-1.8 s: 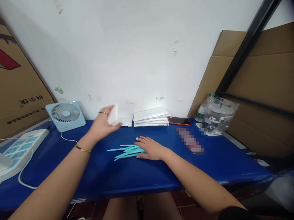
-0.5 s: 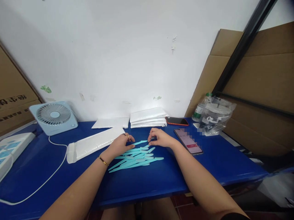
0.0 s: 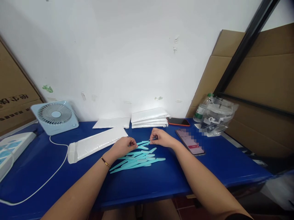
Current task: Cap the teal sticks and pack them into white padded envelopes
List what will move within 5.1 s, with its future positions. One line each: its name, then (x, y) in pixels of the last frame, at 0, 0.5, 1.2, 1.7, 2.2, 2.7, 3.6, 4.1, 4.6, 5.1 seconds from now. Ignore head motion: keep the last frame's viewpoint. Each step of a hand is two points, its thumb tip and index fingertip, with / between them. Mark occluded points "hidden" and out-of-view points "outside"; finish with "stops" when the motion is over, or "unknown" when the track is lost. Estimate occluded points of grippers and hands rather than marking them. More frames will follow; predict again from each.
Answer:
teal stick: (140, 147) (139, 138) hidden hidden hidden hidden hidden hidden hidden hidden
clear plastic cap: hidden (151, 139) (150, 133) stops
left hand: (139, 146)/(136, 148) (135, 140)/(133, 143) (137, 145)/(135, 140) (137, 147)/(136, 145) (136, 143)/(134, 144) (124, 159)/(123, 156) (137, 141)/(135, 143) (137, 146)/(138, 139) (135, 144)/(134, 147) (140, 155)/(137, 155)
right hand: (150, 144)/(151, 142) (153, 140)/(154, 138) (154, 140)/(152, 131) (152, 140)/(152, 139) (152, 142)/(154, 141) (141, 152)/(141, 150) (146, 139)/(147, 138) (154, 151)/(153, 147) (153, 144)/(154, 143) (150, 154)/(151, 153)

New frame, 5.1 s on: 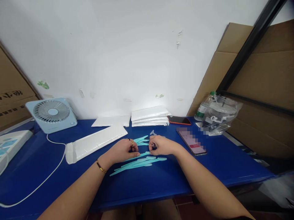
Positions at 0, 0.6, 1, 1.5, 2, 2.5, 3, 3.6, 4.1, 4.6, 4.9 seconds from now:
teal stick: hidden hidden hidden (133, 167) (133, 167) (133, 167) (133, 167) (138, 152) (134, 159) stops
teal stick: (153, 161) (153, 161) (153, 161) (153, 161) (153, 161) (149, 160) (137, 147) hidden hidden hidden hidden
left hand: (141, 154)/(138, 155) (135, 143)/(135, 146) (136, 146)/(135, 148) (133, 145)/(132, 146) (136, 160)/(133, 160) (142, 152)/(139, 152) (135, 145)/(134, 145) (139, 151)/(136, 153) (134, 135)/(134, 139) (136, 137)/(137, 140) (136, 137)/(137, 132)
right hand: (151, 154)/(151, 153) (154, 140)/(153, 141) (152, 157)/(152, 154) (155, 141)/(155, 141) (144, 158)/(145, 156) (165, 162)/(162, 155) (157, 142)/(158, 141) (150, 152)/(151, 153) (152, 132)/(150, 131) (148, 134)/(147, 135) (149, 130)/(148, 130)

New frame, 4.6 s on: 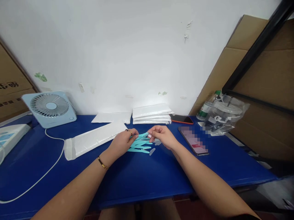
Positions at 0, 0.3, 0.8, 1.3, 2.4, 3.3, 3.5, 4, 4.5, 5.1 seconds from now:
teal stick: (141, 135) (141, 128) (140, 133) (140, 133) (140, 133) hidden hidden hidden hidden hidden
left hand: (137, 135)/(138, 138) (137, 135)/(138, 130) (139, 144)/(141, 144) (137, 135)/(136, 136) (136, 137)/(133, 135) (136, 137)/(133, 139) (135, 135)/(133, 139) (136, 136)/(135, 139) (134, 140)/(133, 138) (134, 137)/(134, 138)
right hand: (150, 132)/(148, 134) (151, 128)/(150, 128) (155, 130)/(152, 129) (156, 130)/(154, 130) (153, 129)/(153, 128) (153, 133)/(151, 132) (154, 133)/(153, 132) (150, 135)/(150, 133) (154, 132)/(153, 132) (149, 138)/(147, 138)

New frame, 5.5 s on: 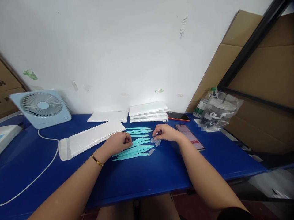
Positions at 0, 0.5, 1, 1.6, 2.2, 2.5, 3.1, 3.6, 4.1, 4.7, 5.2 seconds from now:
teal stick: (137, 141) (137, 135) (137, 134) (138, 133) (138, 131) hidden hidden hidden hidden hidden hidden
teal stick: hidden hidden hidden hidden hidden (139, 142) (137, 135) (138, 136) hidden hidden hidden
teal stick: hidden hidden hidden hidden hidden hidden (137, 145) (137, 145) (139, 143) (140, 141) (139, 139)
left hand: (133, 145)/(130, 144) (132, 137)/(131, 139) (134, 135)/(132, 138) (135, 134)/(132, 137) (135, 135)/(134, 132) (137, 144)/(135, 146) (133, 135)/(131, 138) (135, 136)/(134, 138) (136, 144)/(133, 146) (135, 142)/(135, 144) (136, 150)/(133, 151)
right hand: (156, 139)/(154, 137) (153, 133)/(153, 133) (150, 132)/(148, 129) (149, 132)/(149, 130) (147, 131)/(147, 130) (157, 137)/(159, 136) (151, 131)/(149, 132) (146, 135)/(144, 135) (155, 143)/(155, 142) (152, 140)/(151, 140) (158, 146)/(158, 144)

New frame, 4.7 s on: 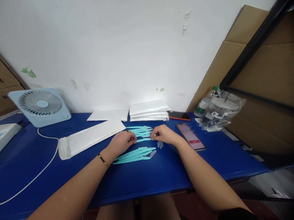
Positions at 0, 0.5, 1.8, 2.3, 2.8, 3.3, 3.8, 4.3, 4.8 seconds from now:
teal stick: hidden hidden hidden (140, 149) (140, 149) (140, 149) (142, 149) (140, 136) (138, 130)
clear plastic cap: hidden hidden hidden hidden hidden hidden (162, 131) (156, 129) (151, 127)
left hand: (136, 141)/(136, 143) (136, 150)/(133, 150) (140, 140)/(138, 139) (137, 143)/(133, 145) (137, 142)/(134, 144) (135, 142)/(133, 144) (141, 148)/(140, 145) (138, 139)/(136, 140) (135, 133)/(133, 136)
right hand: (153, 139)/(152, 139) (159, 145)/(159, 143) (156, 139)/(154, 138) (157, 143)/(157, 141) (151, 143)/(150, 141) (151, 142)/(151, 141) (165, 126)/(164, 127) (157, 131)/(154, 128) (155, 128)/(153, 126)

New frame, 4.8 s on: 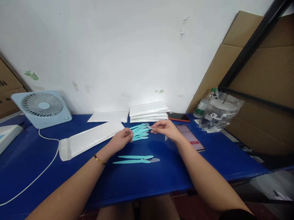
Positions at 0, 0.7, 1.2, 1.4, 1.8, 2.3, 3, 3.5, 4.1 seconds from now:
teal stick: (132, 161) (132, 161) (132, 161) (132, 161) (132, 161) (134, 161) (137, 148) stops
teal stick: (136, 157) (136, 157) (140, 146) (139, 145) (139, 143) (138, 142) hidden hidden hidden
clear plastic cap: (155, 160) (155, 160) (155, 160) (155, 160) (155, 160) (155, 160) (151, 146) (151, 139) (151, 145)
clear plastic cap: (166, 138) (166, 138) (161, 139) (161, 140) (150, 142) hidden hidden hidden hidden
left hand: (134, 135)/(133, 137) (136, 137)/(136, 134) (137, 146)/(136, 145) (136, 145)/(134, 148) (136, 143)/(134, 147) (138, 161)/(135, 154) (134, 149)/(131, 150) stops
right hand: (154, 129)/(152, 127) (162, 129)/(160, 128) (163, 140)/(160, 137) (162, 142)/(162, 139) (153, 144)/(154, 143) (157, 157)/(156, 151) (152, 148)/(150, 149) (155, 141)/(154, 142) (154, 150)/(152, 148)

